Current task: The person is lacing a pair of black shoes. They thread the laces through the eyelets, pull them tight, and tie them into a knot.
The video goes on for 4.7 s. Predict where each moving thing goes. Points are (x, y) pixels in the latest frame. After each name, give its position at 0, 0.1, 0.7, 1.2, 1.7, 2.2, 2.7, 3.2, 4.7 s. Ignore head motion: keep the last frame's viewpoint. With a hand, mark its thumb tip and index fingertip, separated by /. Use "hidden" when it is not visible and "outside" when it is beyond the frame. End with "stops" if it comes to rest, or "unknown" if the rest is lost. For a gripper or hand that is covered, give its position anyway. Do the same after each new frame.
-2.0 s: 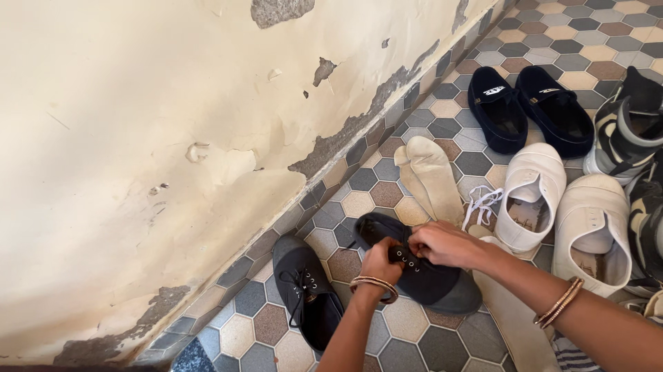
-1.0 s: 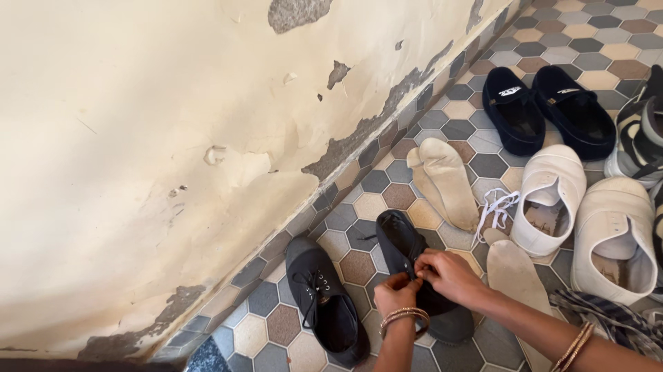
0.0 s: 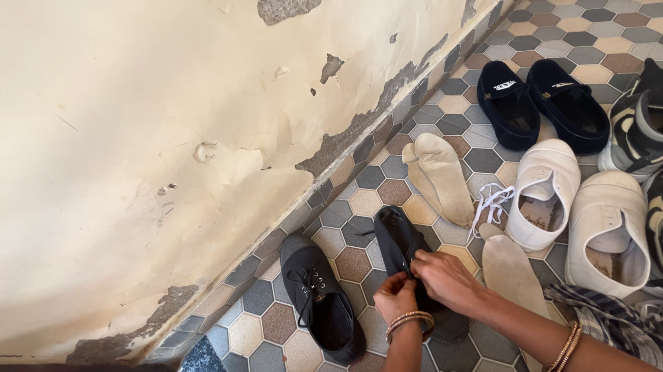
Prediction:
black canvas shoe: (417, 275) (418, 276) (417, 278) (414, 277) (393, 282) (392, 282) (393, 285) (409, 280) (419, 280)
black shoelace: (409, 266) (409, 267) (411, 268) (409, 263) (366, 244) (358, 245) (365, 241) (387, 260) (402, 260)
left hand: (409, 282)/(404, 276) (407, 281)/(404, 274) (410, 284)/(408, 281) (391, 274)/(391, 274) (321, 189)/(324, 192) (311, 186)/(313, 186) (324, 181)/(327, 181) (350, 200)/(352, 198) (393, 261)/(396, 252)
right hand: (426, 277)/(419, 272) (425, 277)/(420, 272) (418, 274)/(417, 271) (430, 271)/(423, 264) (466, 271)/(458, 263) (398, 322)/(435, 314) (407, 306)/(437, 316) (435, 285)/(453, 282) (413, 254)/(409, 250)

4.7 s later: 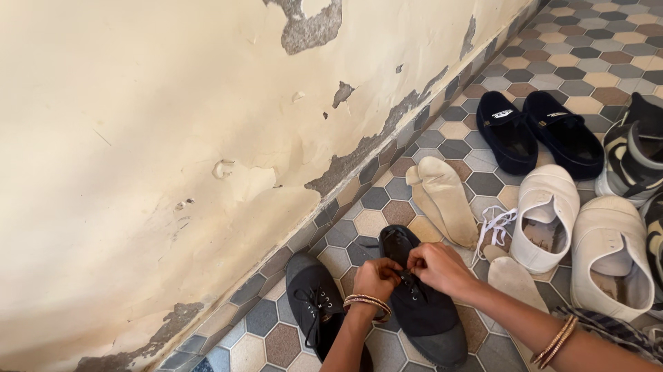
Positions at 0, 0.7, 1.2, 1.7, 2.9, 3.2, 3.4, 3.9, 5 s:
black shoelace: (405, 277) (403, 277) (394, 271) (410, 279) (420, 271) (418, 255) (401, 269) (403, 266) (437, 227)
left hand: (396, 278)/(399, 269) (399, 281)/(393, 283) (355, 241)/(355, 241) (366, 220)/(373, 219) (408, 294)/(416, 290) (421, 262)/(421, 267) (392, 246)/(393, 250) (390, 211)/(401, 226) (416, 231)/(422, 203)
right hand: (416, 272)/(412, 268) (412, 274)/(404, 270) (441, 275)/(435, 261) (431, 274)/(429, 265) (425, 254)/(406, 256) (423, 249)/(419, 228) (441, 280)/(448, 267) (447, 257)/(457, 268) (442, 184)/(438, 184)

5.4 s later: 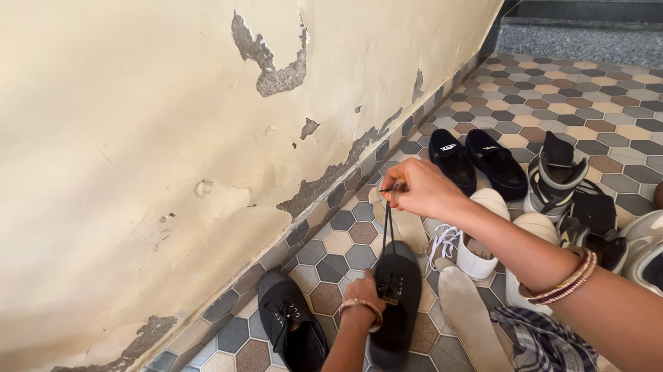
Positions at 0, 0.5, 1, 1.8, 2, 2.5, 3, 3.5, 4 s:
black shoelace: (388, 232) (395, 242) (396, 247) (389, 282) (392, 282) (398, 281) (397, 282) (398, 280) (404, 275)
left hand: (379, 299)/(367, 277) (365, 262)/(364, 265) (406, 258)/(411, 271) (368, 292)/(370, 278) (381, 281)/(386, 276) (387, 280)/(390, 281) (394, 281)/(391, 276) (397, 278)/(395, 281) (392, 273)/(393, 279)
right hand: (393, 194)/(387, 193) (394, 203)/(389, 202) (394, 208)/(390, 205) (408, 277)/(394, 267) (406, 279)/(401, 275) (410, 275)/(403, 271) (404, 279)/(397, 274) (408, 274)/(403, 272) (420, 253)/(424, 258)

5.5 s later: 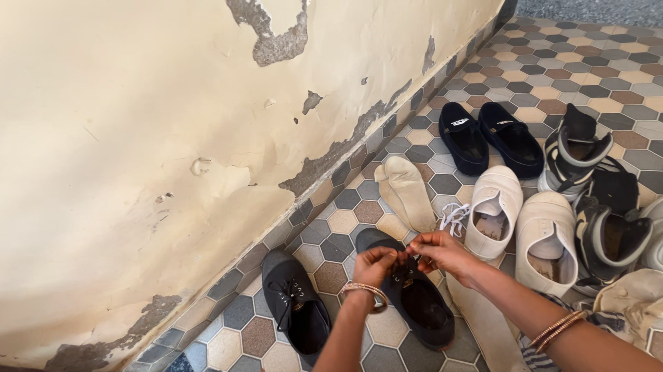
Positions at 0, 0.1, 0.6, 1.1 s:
left hand: (394, 253)/(398, 254) (393, 251)/(396, 257) (414, 267)/(414, 262) (405, 263)/(405, 253)

